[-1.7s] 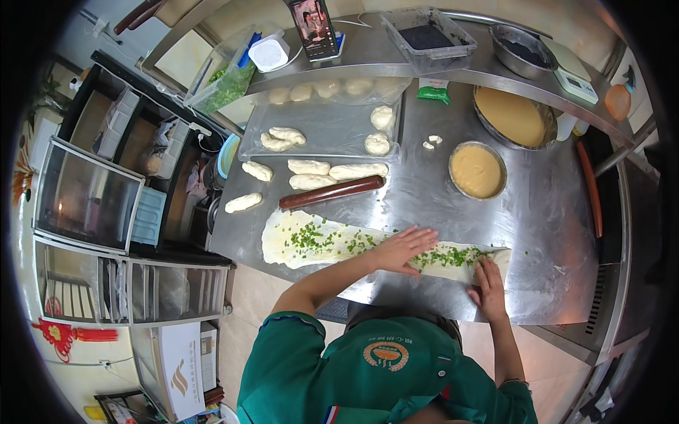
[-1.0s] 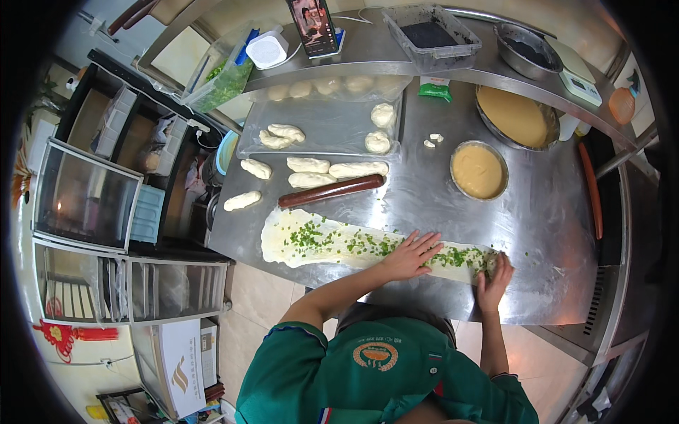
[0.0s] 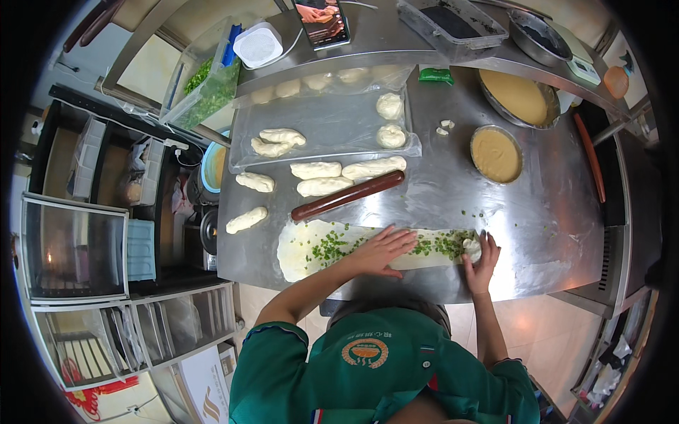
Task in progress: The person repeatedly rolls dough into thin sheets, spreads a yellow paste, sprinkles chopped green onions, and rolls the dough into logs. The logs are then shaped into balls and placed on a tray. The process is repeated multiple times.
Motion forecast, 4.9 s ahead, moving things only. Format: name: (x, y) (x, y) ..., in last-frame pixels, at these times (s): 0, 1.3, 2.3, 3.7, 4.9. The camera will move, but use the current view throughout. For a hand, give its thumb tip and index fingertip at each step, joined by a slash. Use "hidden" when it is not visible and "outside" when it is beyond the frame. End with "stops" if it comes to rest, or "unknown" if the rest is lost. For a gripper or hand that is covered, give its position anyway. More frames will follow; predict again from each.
dough with chopped green onions: (373, 247) (338, 248) (306, 250) (297, 252) (277, 274)
left hand: (400, 277)/(415, 240) (329, 269)/(330, 233) (307, 256)/(309, 220) (291, 250)/(301, 231) (273, 287)/(287, 272)
right hand: (455, 260)/(473, 238) (375, 268)/(371, 253) (306, 266)/(301, 251) (300, 261)/(300, 243) (323, 261)/(324, 253)

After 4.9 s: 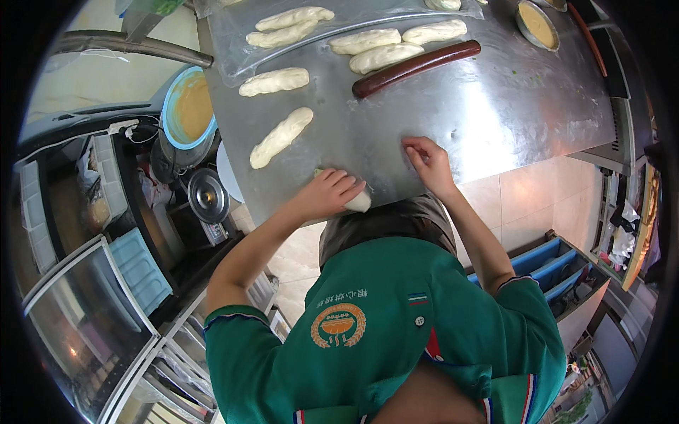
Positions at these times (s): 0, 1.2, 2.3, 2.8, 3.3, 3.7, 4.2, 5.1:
dough with chopped green onions: (346, 193) (383, 125) (413, 115) (404, 124) (398, 126) (409, 121) (415, 119) (464, 119)
left hand: (346, 211)/(361, 184) (356, 128)/(358, 128) (407, 119)/(397, 105) (396, 118)/(402, 93) (391, 126)/(393, 96) (404, 123)/(397, 104) (406, 120)/(399, 97) (477, 144)/(461, 98)
right hand: (409, 150)/(405, 140) (412, 121)/(408, 118) (419, 127)/(418, 122) (524, 110)/(529, 102) (490, 80)/(492, 73) (453, 100)/(451, 98) (437, 117)/(432, 112) (460, 110)/(461, 100)

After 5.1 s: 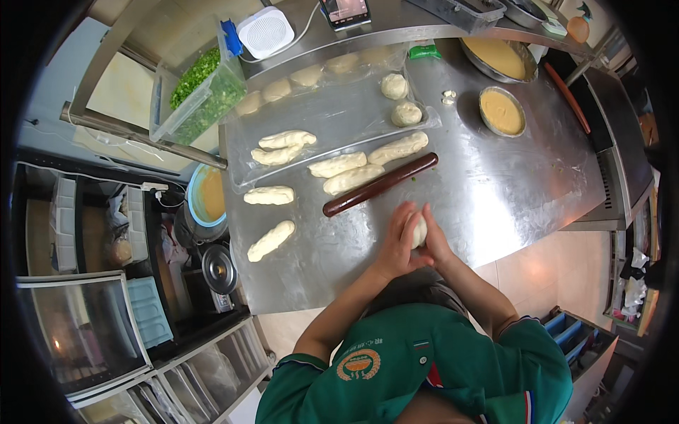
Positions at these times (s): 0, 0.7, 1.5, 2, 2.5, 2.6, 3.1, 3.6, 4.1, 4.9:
dough with chopped green onions: (417, 230) (420, 218) (416, 201) (364, 131) (364, 126) stops
plain dough piece: (271, 241) (271, 241) (271, 241) (271, 241) (271, 241) (271, 241) (271, 241) (271, 241) (271, 241) (269, 227)
dark brown wooden rolling pin: (381, 183) (381, 183) (381, 183) (381, 183) (381, 183) (381, 183) (381, 183) (381, 183) (391, 199) (370, 189)
left hand: (426, 253)/(408, 213) (406, 232)/(414, 216) (417, 194)/(406, 163) (381, 183)/(369, 157) (389, 250)/(363, 211) (404, 241)/(380, 200) (463, 186)/(440, 157) (432, 184)/(421, 161) (381, 223)/(368, 203) (281, 228)/(282, 223)
right hand: (410, 223)/(415, 213) (419, 232)/(421, 219) (412, 178)/(404, 182) (350, 126)/(351, 117) (431, 254)/(431, 233) (455, 238)/(461, 214) (552, 162)/(565, 155) (444, 186)/(445, 157) (450, 135)/(452, 117) (432, 211)/(424, 187)

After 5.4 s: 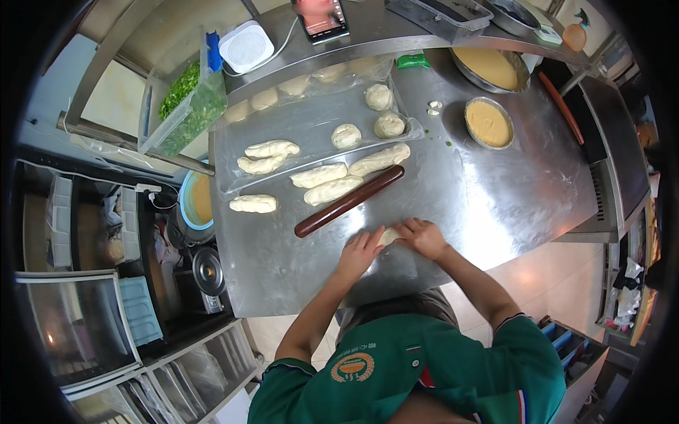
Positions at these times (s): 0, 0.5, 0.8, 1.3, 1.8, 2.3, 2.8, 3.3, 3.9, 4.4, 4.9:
plain dough piece: (388, 236) (399, 225) (399, 244) (400, 236) (372, 241) (385, 240) (393, 238) (400, 236) (406, 235) (400, 239) (391, 239)
left hand: (377, 253)/(380, 232) (385, 239)/(373, 209) (395, 271)/(392, 244) (372, 247)/(362, 225) (324, 257)/(326, 247) (350, 276)/(336, 242) (410, 271)/(399, 231) (461, 258)/(458, 218) (481, 246)/(480, 212) (367, 264)/(348, 236) (342, 285)/(322, 258)
right hand: (402, 247)/(397, 228) (390, 224)/(394, 196) (402, 261)/(402, 236) (427, 219)/(432, 191) (406, 236)/(408, 227) (451, 225)/(446, 217) (471, 221)/(467, 215) (477, 219)/(474, 210) (513, 199)/(511, 192) (435, 114)/(431, 101) (431, 133)/(424, 116)

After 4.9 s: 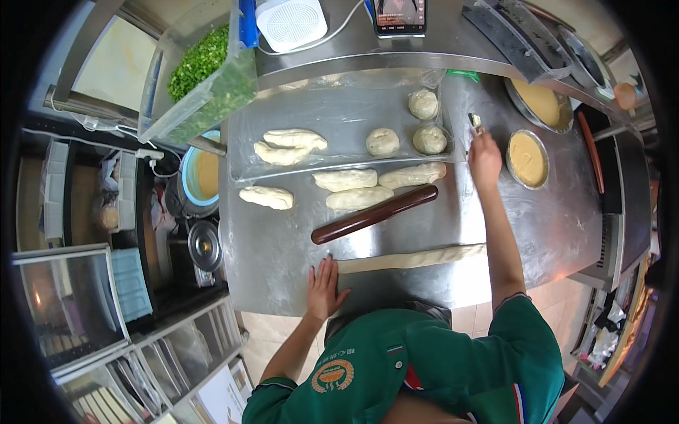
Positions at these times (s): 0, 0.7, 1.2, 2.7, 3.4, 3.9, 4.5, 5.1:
dark brown wooden rolling pin: (376, 214) (405, 284) (386, 270) (368, 261) (380, 294) (456, 250) (462, 219) (456, 257)
left hand: (349, 291)/(333, 262) (338, 282)/(332, 259) (350, 283)/(348, 259) (338, 234)/(318, 210) (343, 303)/(353, 291) (431, 246)/(431, 220) (440, 189)/(432, 164) (435, 251)/(422, 221)
right hand: (469, 155)/(466, 136) (436, 281)/(429, 267) (424, 272)/(424, 252) (380, 231)/(399, 200) (419, 295)/(405, 279) (473, 248)/(485, 221) (485, 204)/(491, 181) (475, 239)/(490, 210)

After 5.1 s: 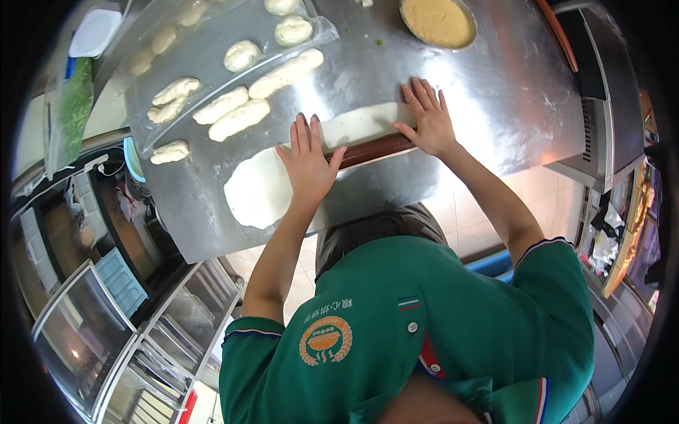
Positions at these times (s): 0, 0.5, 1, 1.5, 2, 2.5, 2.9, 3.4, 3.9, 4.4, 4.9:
dark brown wooden rolling pin: (370, 151) (375, 189) (336, 192) (307, 154) (260, 159) (311, 211) (388, 141) (399, 173) (371, 153) (379, 183) (289, 137)
left hand: (342, 149)/(315, 120) (349, 201)/(360, 178) (305, 202)/(285, 179) (284, 155)/(259, 130) (227, 135)/(196, 119) (286, 233)/(275, 213) (367, 148)/(344, 124) (377, 180)/(375, 147) (343, 171)/(330, 142) (349, 197)/(345, 169) (243, 127)/(214, 109)
right hand: (394, 125)/(405, 87) (423, 182)/(413, 161) (365, 192)/(343, 172) (328, 158)/(310, 129) (272, 172)/(257, 147) (326, 203)/(310, 196) (403, 101)/(415, 66) (440, 172)/(434, 146) (397, 158)/(380, 132) (405, 187)/(395, 164) (293, 156)/(277, 135)

